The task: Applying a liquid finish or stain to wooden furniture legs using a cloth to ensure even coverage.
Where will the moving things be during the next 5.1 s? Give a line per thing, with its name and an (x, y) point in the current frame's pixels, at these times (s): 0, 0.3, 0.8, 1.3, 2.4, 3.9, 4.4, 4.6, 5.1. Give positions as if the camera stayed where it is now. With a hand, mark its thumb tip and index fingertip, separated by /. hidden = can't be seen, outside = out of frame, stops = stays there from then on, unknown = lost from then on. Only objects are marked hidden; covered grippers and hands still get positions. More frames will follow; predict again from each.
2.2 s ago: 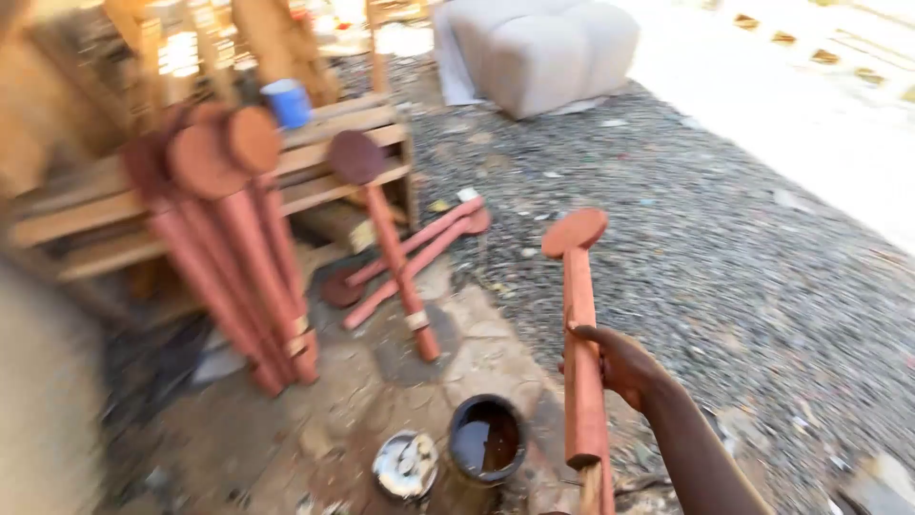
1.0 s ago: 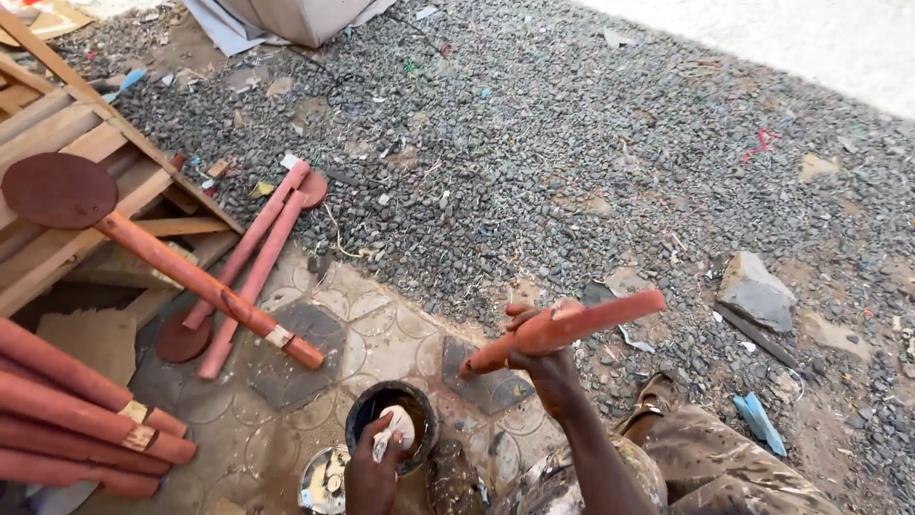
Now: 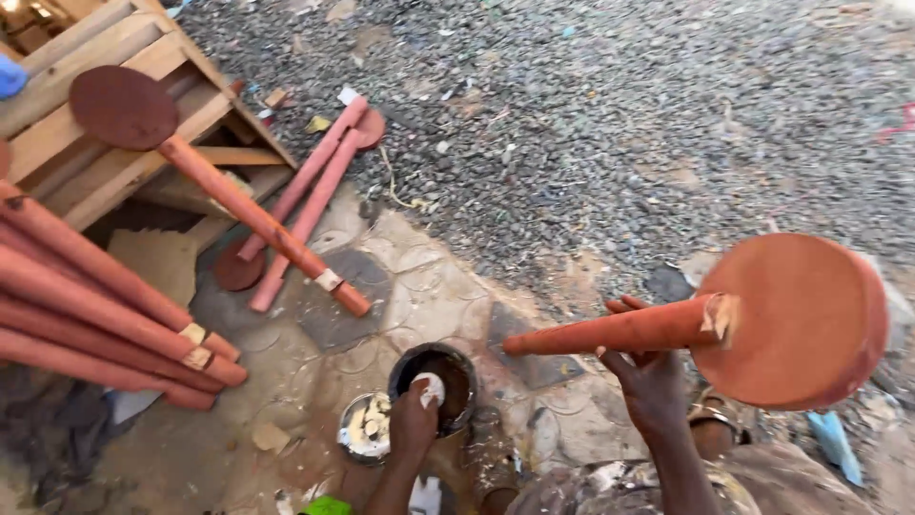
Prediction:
red wooden leg with round disc: (665, 326) (638, 331) (642, 315) (638, 348) (610, 343) (741, 367) (733, 372) (719, 366) (749, 365)
white wadded cloth pad: (429, 388) (434, 372) (444, 419) (468, 423) (456, 407) (595, 367) (591, 376) (624, 363) (573, 355)
left hand: (434, 401)/(429, 382) (431, 388)/(433, 369) (445, 388)/(446, 403) (451, 405)/(466, 411) (432, 397)/(448, 391) (584, 355)/(581, 350) (590, 361)/(587, 358) (624, 352)/(624, 341) (573, 346)/(573, 343)
right hand: (603, 358)/(626, 302) (569, 330)/(604, 309) (584, 306)/(601, 303) (608, 357)/(633, 344) (579, 353)/(611, 321) (724, 377)/(732, 350) (737, 383)/(736, 333) (778, 399)/(768, 336) (808, 382)/(801, 328)

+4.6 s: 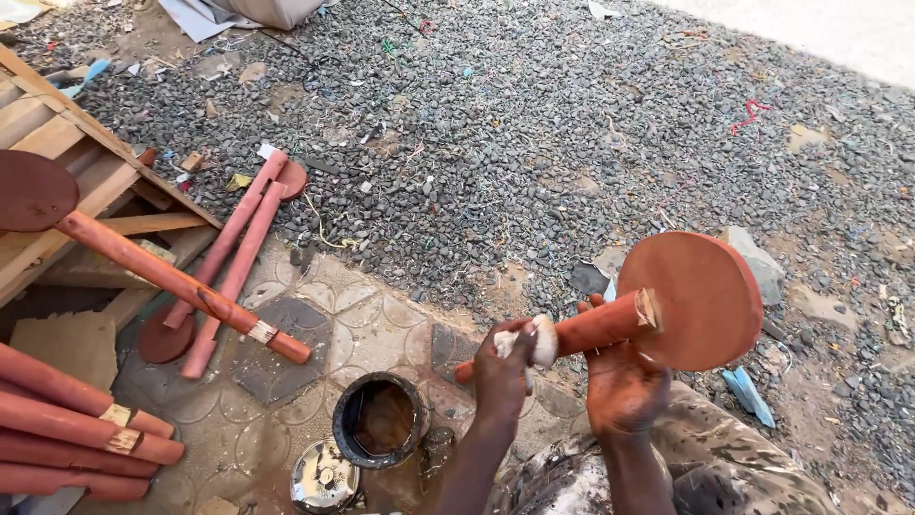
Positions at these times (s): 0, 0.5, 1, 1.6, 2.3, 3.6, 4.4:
red wooden leg with round disc: (600, 326) (620, 319) (611, 320) (614, 362) (616, 363) (616, 305) (586, 283)
white wadded cloth pad: (533, 342) (503, 350) (519, 347) (546, 363) (572, 359) (572, 317) (474, 369)
left hand: (530, 331)/(532, 323) (500, 341)/(501, 339) (518, 340)/(520, 342) (546, 350)/(539, 343) (571, 345)/(559, 342) (570, 313)/(569, 309) (471, 360)/(467, 366)
right hand: (643, 342)/(633, 294) (657, 322)/(655, 282) (759, 309)/(703, 287) (724, 334)/(712, 327) (690, 335)/(674, 314) (695, 257)/(721, 260) (668, 248)/(688, 238)

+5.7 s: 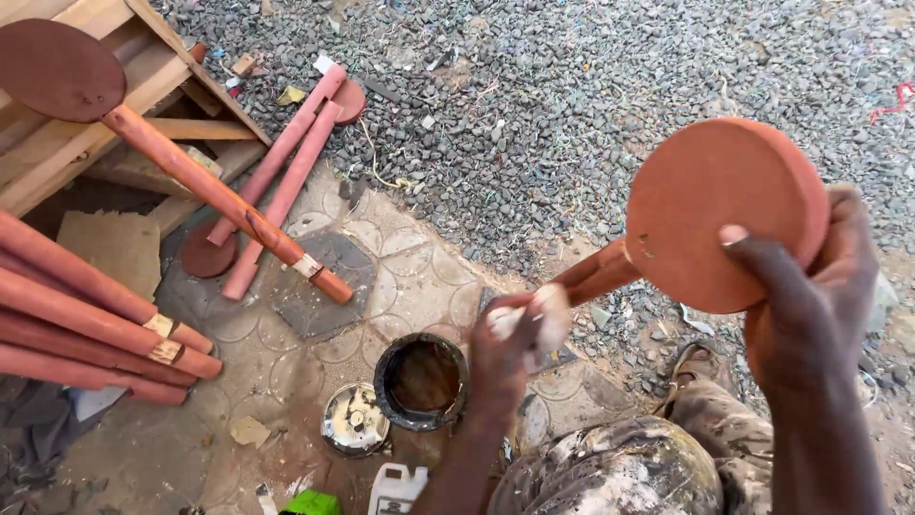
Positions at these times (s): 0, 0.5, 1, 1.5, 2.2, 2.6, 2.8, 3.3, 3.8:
red wooden leg with round disc: (615, 265) (637, 273) (682, 272) (721, 291) (671, 467) (607, 458) (557, 461) (488, 309) (518, 224)
white wadded cloth pad: (540, 318) (566, 288) (627, 282) (649, 289) (618, 507) outside outside (426, 340) (492, 239)
left hand: (532, 315)/(527, 301) (561, 279)/(559, 274) (620, 271)/(613, 264) (638, 282)/(638, 268) (613, 508)/(603, 449) outside outside/(304, 499) (411, 332)/(417, 315) (492, 234)/(488, 224)
right hand: (737, 241)/(780, 189) (747, 262)/(786, 189) (776, 286)/(783, 240) (792, 319)/(894, 205) (731, 357)/(823, 273) (656, 337)/(675, 268) (614, 310)/(630, 210) (549, 195)/(541, 127) (563, 123)/(577, 81)

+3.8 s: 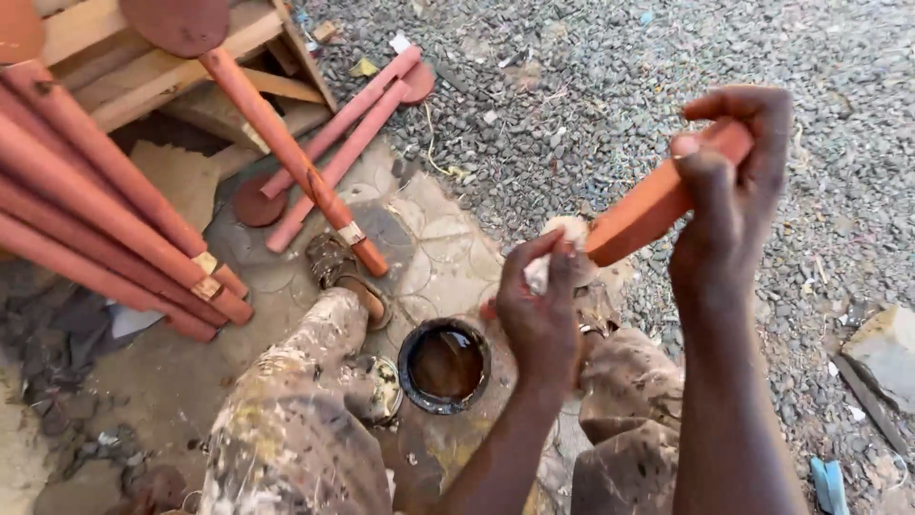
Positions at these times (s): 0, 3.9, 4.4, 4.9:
red wooden leg with round disc: (608, 240) hidden hidden (637, 256)
white wadded cloth pad: (563, 250) (580, 271) (442, 339) (458, 391)
left hand: (566, 246)/(561, 235) (579, 264)/(579, 257) (438, 331)/(434, 330) (449, 368)/(446, 380)

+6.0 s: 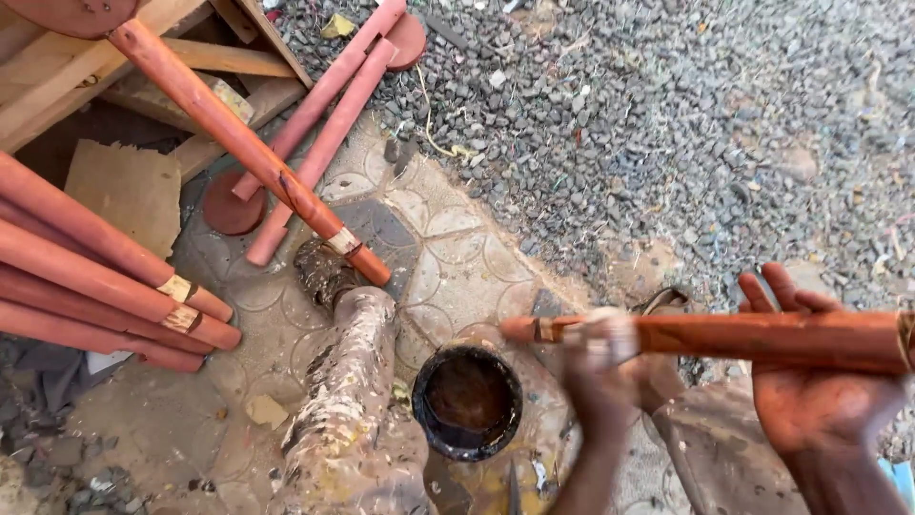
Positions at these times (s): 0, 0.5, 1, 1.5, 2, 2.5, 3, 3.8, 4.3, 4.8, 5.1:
red wooden leg with round disc: (743, 338) (732, 356) (735, 366) (725, 369) (719, 363) (744, 361) (733, 338) (668, 311) (680, 385) (678, 357) (743, 377)
white wadded cloth pad: (605, 338) (569, 337) (581, 345) (562, 347) (594, 357) (633, 350) (576, 348) (463, 372) (488, 437) (481, 414) (486, 410)
left hand: (618, 346)/(606, 325) (562, 333)/(570, 320) (568, 333)/(573, 330) (563, 354)/(555, 334) (595, 352)/(592, 337) (674, 377)/(638, 338) (572, 345)/(567, 333) (463, 392)/(458, 383) (478, 411)/(487, 420) (467, 399)/(472, 392) (469, 399)/(474, 393)
right hand: (900, 327)/(813, 305) (891, 318)/(830, 338) (909, 348)/(845, 354) (904, 298)/(821, 364) (892, 354)/(863, 344) outside/(857, 344) (818, 305)/(765, 296) (791, 290)/(774, 266) outside/(892, 238) (788, 340)/(690, 308) (644, 393)/(687, 359)

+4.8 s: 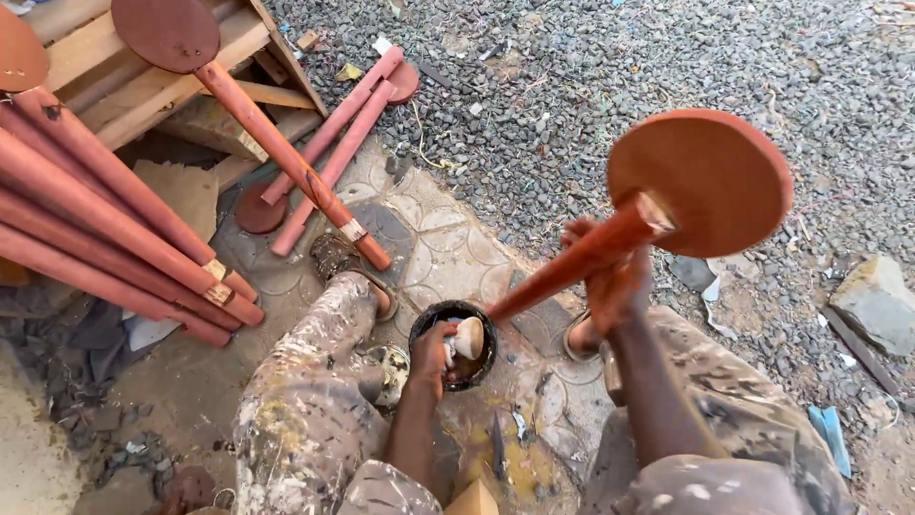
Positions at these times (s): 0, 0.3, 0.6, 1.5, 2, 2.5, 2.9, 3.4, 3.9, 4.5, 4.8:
red wooden leg with round disc: (589, 255) (642, 274) (647, 283) (559, 237) (627, 216) (635, 312) (654, 321) (634, 380) (595, 338) (581, 304) (537, 300)
white wadded cloth pad: (465, 340) (469, 338) (476, 356) (507, 145) (602, 146) (584, 237) (605, 270) (635, 296) (538, 355) (530, 328) (505, 337)
left hand: (453, 326)/(458, 326) (455, 326)/(459, 328) (459, 323)/(472, 344) (605, 222)/(542, 177) (666, 242)/(624, 173) (584, 234)/(576, 216) (599, 258)/(599, 245) (652, 277)/(652, 268) (543, 377)/(539, 341) (536, 334)/(531, 328) (510, 337)/(507, 333)
right hand: (653, 230)/(593, 220) (577, 297)/(606, 270) (603, 268)/(627, 271) (590, 259)/(561, 234) (771, 126)/(734, 125) (870, 157)/(752, 72) (912, 199)/(776, 81) (811, 272)/(726, 143) (769, 245)/(630, 155) (617, 252)/(607, 169) (566, 212)/(576, 156)

